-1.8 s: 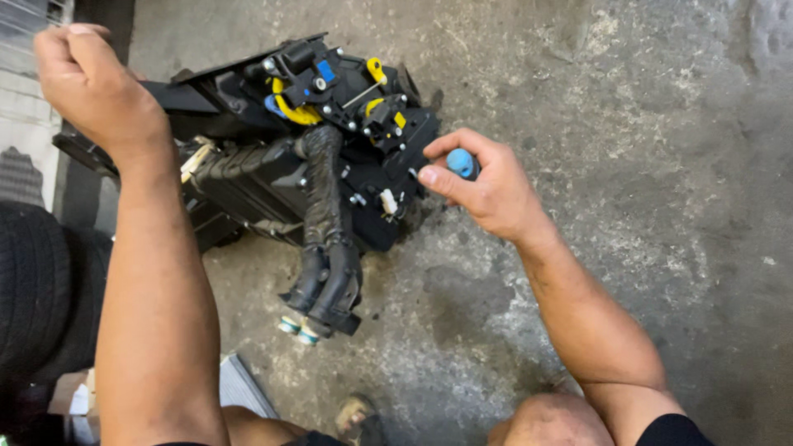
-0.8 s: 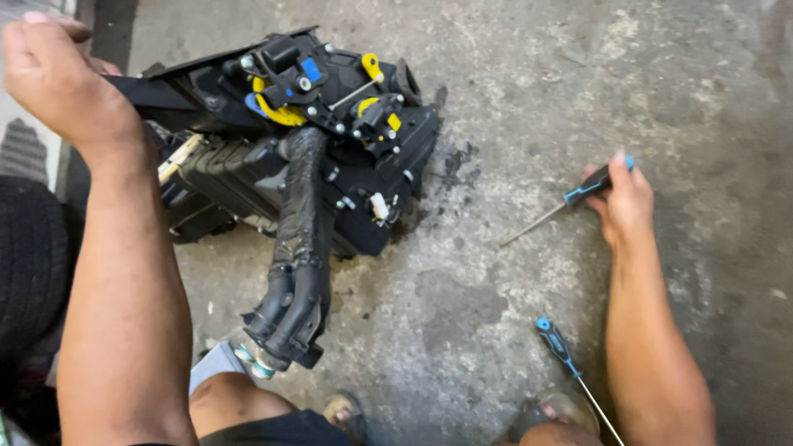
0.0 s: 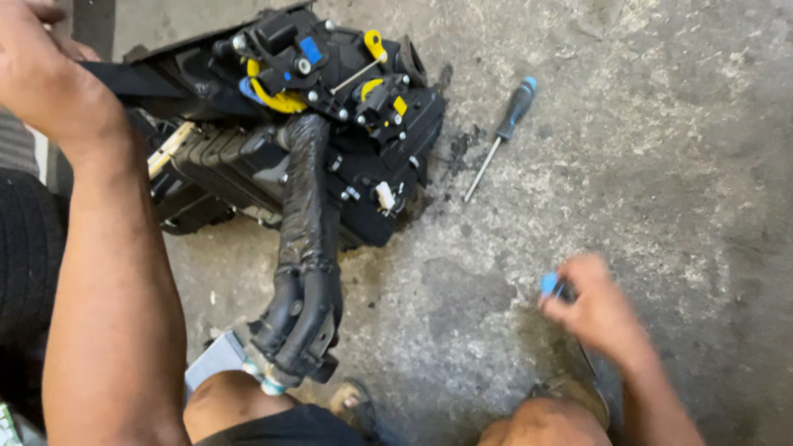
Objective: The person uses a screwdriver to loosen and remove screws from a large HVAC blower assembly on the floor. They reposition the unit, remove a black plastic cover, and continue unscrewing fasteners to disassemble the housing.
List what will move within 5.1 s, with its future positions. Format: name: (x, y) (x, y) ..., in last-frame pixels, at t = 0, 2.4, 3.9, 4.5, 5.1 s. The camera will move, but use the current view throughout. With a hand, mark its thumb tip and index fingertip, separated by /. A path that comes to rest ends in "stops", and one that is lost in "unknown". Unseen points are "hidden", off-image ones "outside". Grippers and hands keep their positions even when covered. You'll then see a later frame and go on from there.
large black and blue screwdriver: (503, 134) (429, 223) (431, 161) (426, 224) (415, 230)
smaller screwdriver with blue-patterned handle: (565, 297) (523, 254) stops
right hand: (549, 297)/(562, 277) (455, 254)/(445, 224) (462, 173)/(449, 147) (454, 267)/(438, 233) (441, 277)/(425, 240)

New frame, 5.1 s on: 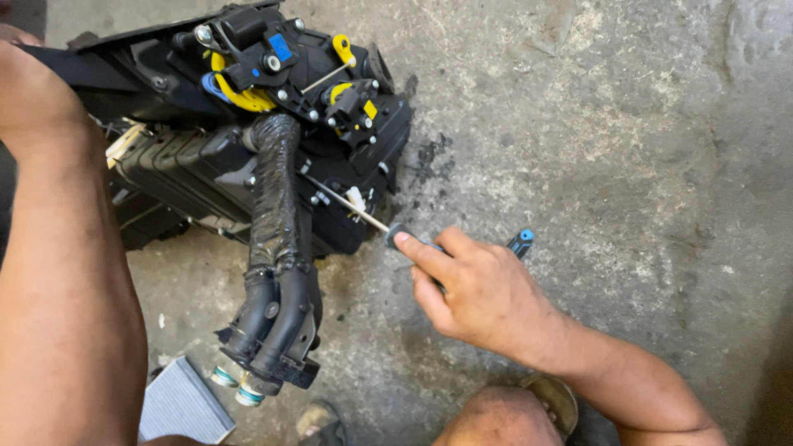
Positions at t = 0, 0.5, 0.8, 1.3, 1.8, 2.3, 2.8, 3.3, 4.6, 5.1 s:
black HVAC blower assembly: (245, 130) (247, 135) (248, 134) (250, 133) (244, 128) (199, 126) (188, 198) (218, 197) (233, 180) (229, 180)
large black and blue screwdriver: (389, 232) (391, 240) (390, 244) (383, 240) (406, 160) (478, 200) (483, 232) (424, 271) (397, 288) (400, 288)
left hand: outside/(30, 49) (9, 36)/(39, 61) (9, 34)/(39, 60) (4, 35)/(34, 62) outside/(10, 39) (306, 250)/(204, 154) (283, 420)/(288, 345) (198, 381)/(209, 344) (364, 300)/(322, 257) (360, 292)/(309, 249)
right hand: (416, 277)/(400, 240) (413, 294)/(401, 253) (415, 295)/(402, 256) (406, 290)/(393, 250) (438, 170)/(420, 151) (500, 212)/(490, 192) (515, 258)/(504, 225) (449, 303)/(444, 268) (418, 315)/(416, 288) (425, 317)/(423, 289)

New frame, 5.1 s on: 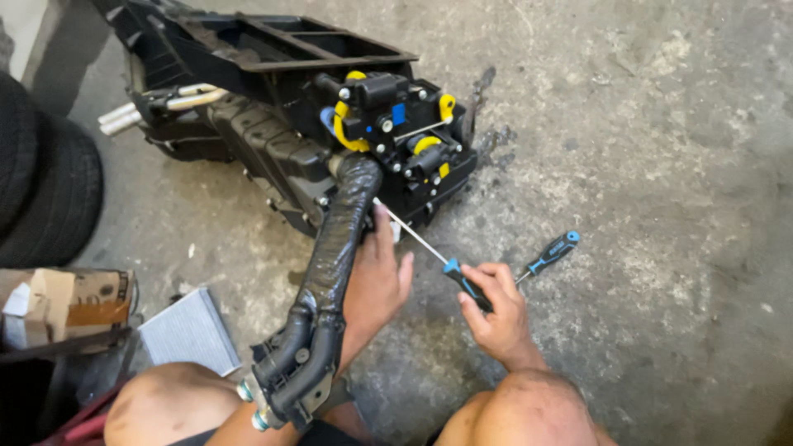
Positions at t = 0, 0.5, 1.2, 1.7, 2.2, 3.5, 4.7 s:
black HVAC blower assembly: (316, 124) (309, 122) (306, 126) (305, 126) (302, 128) (297, 127) (300, 121)
large black and blue screwdriver: (446, 263) (460, 227) (456, 214) (450, 210) (454, 210) (459, 213) (458, 260)
left hand: (410, 257)/(376, 204) (404, 245)/(359, 195) (402, 243)/(363, 191) (399, 242)/(364, 191) (399, 241)/(365, 191) (397, 240)/(361, 193) (386, 225)/(365, 190)
right hand: (464, 295)/(468, 268) (480, 249)/(478, 228) (466, 229)/(466, 201) (459, 224)/(453, 200) (465, 223)/(457, 200) (468, 230)/(470, 204) (437, 275)/(449, 265)

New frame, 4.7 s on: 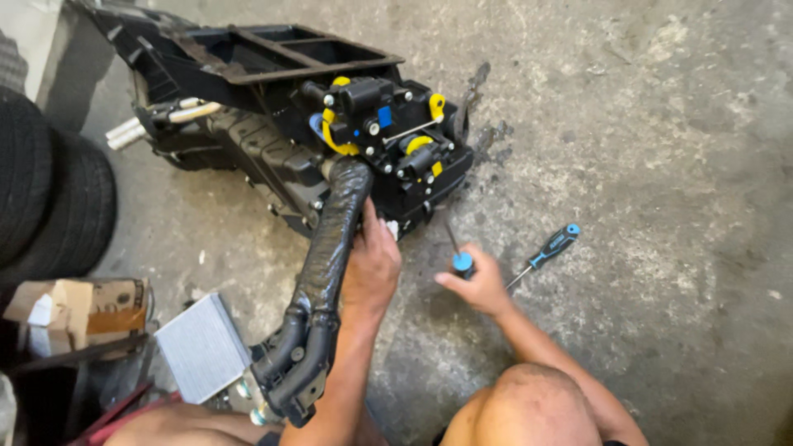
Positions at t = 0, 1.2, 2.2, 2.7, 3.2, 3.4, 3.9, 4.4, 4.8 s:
large black and blue screwdriver: (460, 256) (440, 252) (490, 193) (475, 152) (473, 150) (475, 149) (486, 176) (514, 157) (489, 132)
left hand: (383, 225)/(361, 191) (397, 260)/(428, 260) (435, 197)/(451, 194) (439, 196)/(449, 192) (437, 201)/(441, 195) (438, 197)/(449, 193) (447, 204)/(456, 199) (437, 203)/(452, 201) (438, 206)/(452, 203)
right hand: (439, 272)/(451, 261) (422, 246)/(422, 234) (509, 192)/(524, 168) (479, 96)/(513, 103) (470, 109)/(520, 100) (471, 116)/(511, 101) (484, 133)/(517, 129) (544, 110)/(558, 128) (499, 87)/(518, 88)

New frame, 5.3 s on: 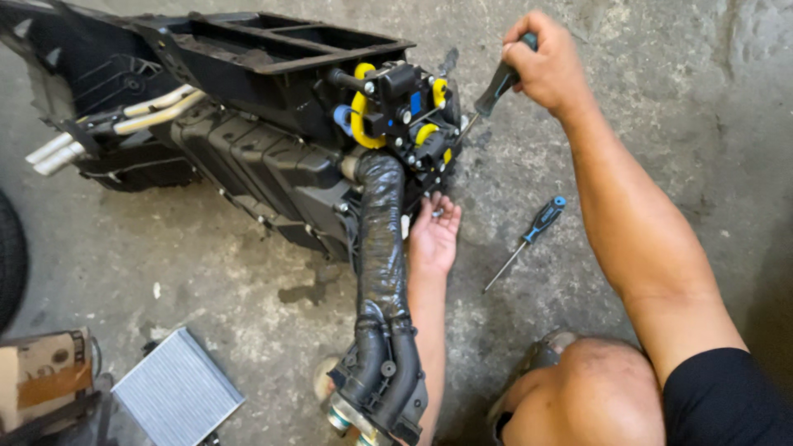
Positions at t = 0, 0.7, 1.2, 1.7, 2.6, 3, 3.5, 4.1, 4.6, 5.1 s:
large black and blue screwdriver: (483, 108) (470, 104) (462, 105) (470, 103) (537, 134) (553, 148) (575, 177) (471, 274) (448, 270) (452, 278)
small metal screws: (437, 213) (436, 215) (436, 215) (436, 216) hidden hidden hidden (216, 323) hidden hidden
left hand: (423, 200)/(437, 195) (423, 198)/(435, 197) (423, 200)/(436, 196) (423, 201)/(434, 196) (423, 174)/(444, 189) (429, 176)/(432, 182) (367, 284)/(364, 285) (230, 325)/(228, 319) (246, 412)/(239, 410) (160, 372)/(137, 348)
right hand: (503, 50)/(506, 48) (470, 52)/(483, 45) (466, 59)/(473, 49) (469, 53)/(478, 47) (546, 61)/(556, 62) (557, 62)/(564, 66) (577, 94)/(588, 91) (500, 222)/(505, 213) (493, 208)/(501, 198) (493, 241)/(488, 219)

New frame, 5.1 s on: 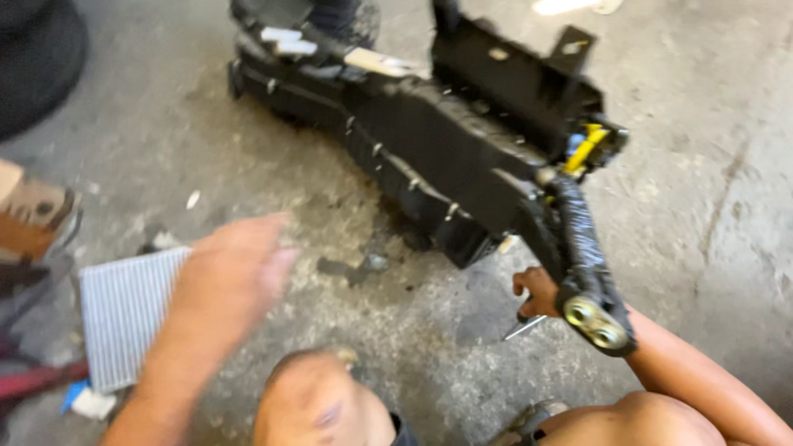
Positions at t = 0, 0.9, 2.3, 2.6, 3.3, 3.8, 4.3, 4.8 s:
black HVAC blower assembly: (452, 136) (432, 131) (305, 179) (305, 186) (305, 201) (321, 188) (335, 184) (298, 171)
large black and blue screwdriver: (523, 316) (554, 318) (573, 278) (586, 269) (586, 269) (586, 269) (586, 269) (572, 272)
left hand: (288, 268)/(281, 235) (562, 329)/(569, 283) outside/(139, 436) unknown
right hand: (525, 311)/(525, 292) (528, 320)/(522, 301) (570, 299)/(577, 280) (551, 237)/(559, 221) (351, 139)/(348, 141) (413, 185)/(408, 183) (440, 227)/(426, 203) (571, 299)/(574, 285)

